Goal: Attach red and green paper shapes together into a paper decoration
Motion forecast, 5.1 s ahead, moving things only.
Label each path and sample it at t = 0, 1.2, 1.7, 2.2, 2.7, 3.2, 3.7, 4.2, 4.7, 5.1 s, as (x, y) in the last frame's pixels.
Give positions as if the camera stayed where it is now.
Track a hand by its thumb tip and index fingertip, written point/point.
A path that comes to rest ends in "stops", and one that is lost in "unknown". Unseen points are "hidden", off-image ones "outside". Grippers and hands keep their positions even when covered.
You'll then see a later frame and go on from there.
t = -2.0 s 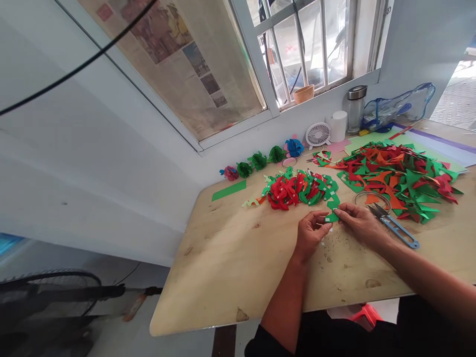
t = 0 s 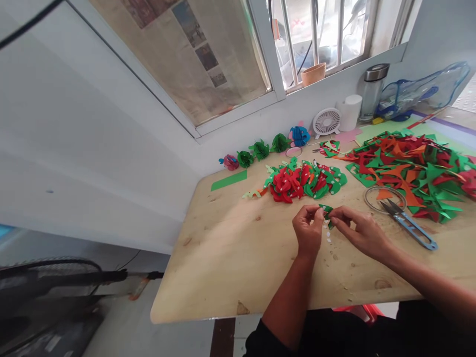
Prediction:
left hand: (322, 210)/(322, 211) (328, 216)/(333, 215) (328, 217)/(333, 216) (328, 216)/(333, 218) (329, 216)/(333, 216) (324, 213)/(327, 214) (326, 215)/(331, 215) (329, 213)/(328, 211) (313, 206)/(312, 208) (309, 206)/(308, 205)

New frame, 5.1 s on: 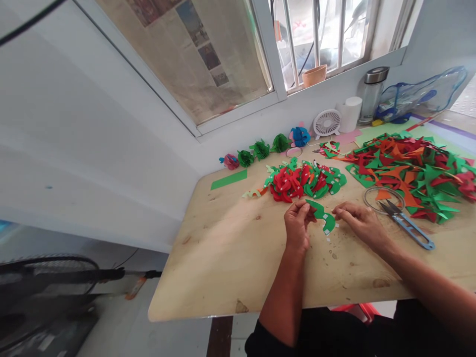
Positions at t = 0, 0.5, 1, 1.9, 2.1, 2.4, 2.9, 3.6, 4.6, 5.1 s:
left hand: (309, 205)/(308, 204) (313, 205)/(315, 208) (327, 211)/(327, 210) (328, 213)/(331, 213) (330, 214)/(332, 215) (330, 214)/(332, 216) (327, 212)/(330, 216) (323, 210)/(324, 211) stops

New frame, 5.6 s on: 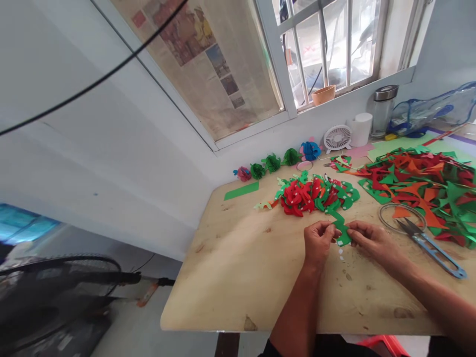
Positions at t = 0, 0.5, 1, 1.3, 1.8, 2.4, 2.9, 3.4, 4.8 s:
green zigzag paper decoration: (340, 226) (345, 222) (349, 220) (353, 216) (353, 217) (350, 217) (355, 213) (358, 215) (339, 219)
small curved green paper piece: hidden hidden hidden hidden (321, 213) (329, 218) (342, 225) (345, 232) (343, 235)
left hand: (335, 225)/(338, 228) (318, 220)/(321, 219) (318, 215)/(321, 207) (320, 209)/(318, 204) (317, 217)/(319, 219) (328, 227)/(333, 228) (339, 234)/(344, 236) (331, 223)/(336, 227) (331, 224)/(330, 225)
right hand: (346, 232)/(343, 236) (351, 227)/(347, 230) (355, 223)/(350, 223) (359, 219)/(354, 222) (357, 218)/(350, 221) (356, 219)/(351, 221) (362, 216)/(358, 215) (364, 216)/(362, 216) (347, 223)/(345, 227)

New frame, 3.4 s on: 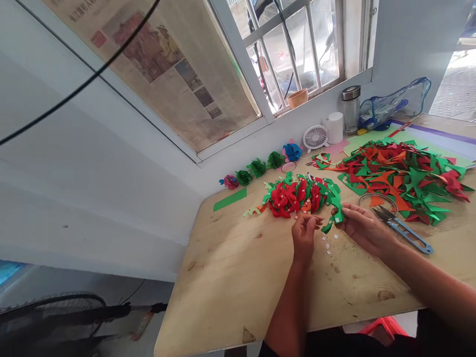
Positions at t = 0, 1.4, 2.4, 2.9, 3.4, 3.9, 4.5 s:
green zigzag paper decoration: (337, 209) (322, 215) (321, 219) stops
right hand: (342, 209)/(341, 210) (328, 219)/(329, 222) (324, 223)/(324, 226) stops

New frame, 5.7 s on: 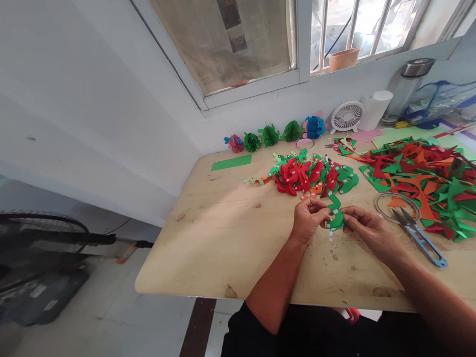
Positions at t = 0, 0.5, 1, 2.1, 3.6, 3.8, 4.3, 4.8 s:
green zigzag paper decoration: (335, 209) (339, 208) (342, 207) (337, 211) (340, 223) stops
small curved green paper piece: (336, 223) (340, 222) (346, 222) (340, 226) (344, 235) stops
left hand: (333, 210)/(325, 209) (335, 211)/(327, 205) (340, 214)/(334, 203) (333, 211)/(331, 208) (347, 214)/(336, 217) (344, 212)/(333, 220) (337, 208)/(333, 220) (333, 206)/(331, 222)
right hand: (340, 217)/(334, 216) (344, 214)/(338, 216) (350, 213)/(341, 215) (344, 216)/(338, 216) (342, 216)/(337, 223) stops

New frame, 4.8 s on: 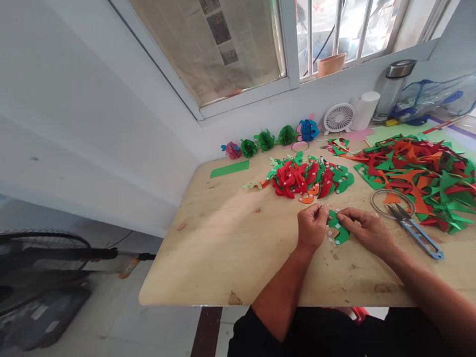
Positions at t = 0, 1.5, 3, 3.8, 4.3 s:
green zigzag paper decoration: (336, 224) (331, 209) (343, 198) (345, 199) (350, 200)
left hand: (329, 205)/(329, 221) (332, 208)/(329, 210) (344, 218)/(338, 211) (343, 220)/(344, 211) (339, 214)/(335, 214)
right hand: (336, 217)/(334, 224) (336, 217)/(335, 222) (344, 209)/(341, 214) (345, 209)/(342, 215) (344, 210)/(340, 210)

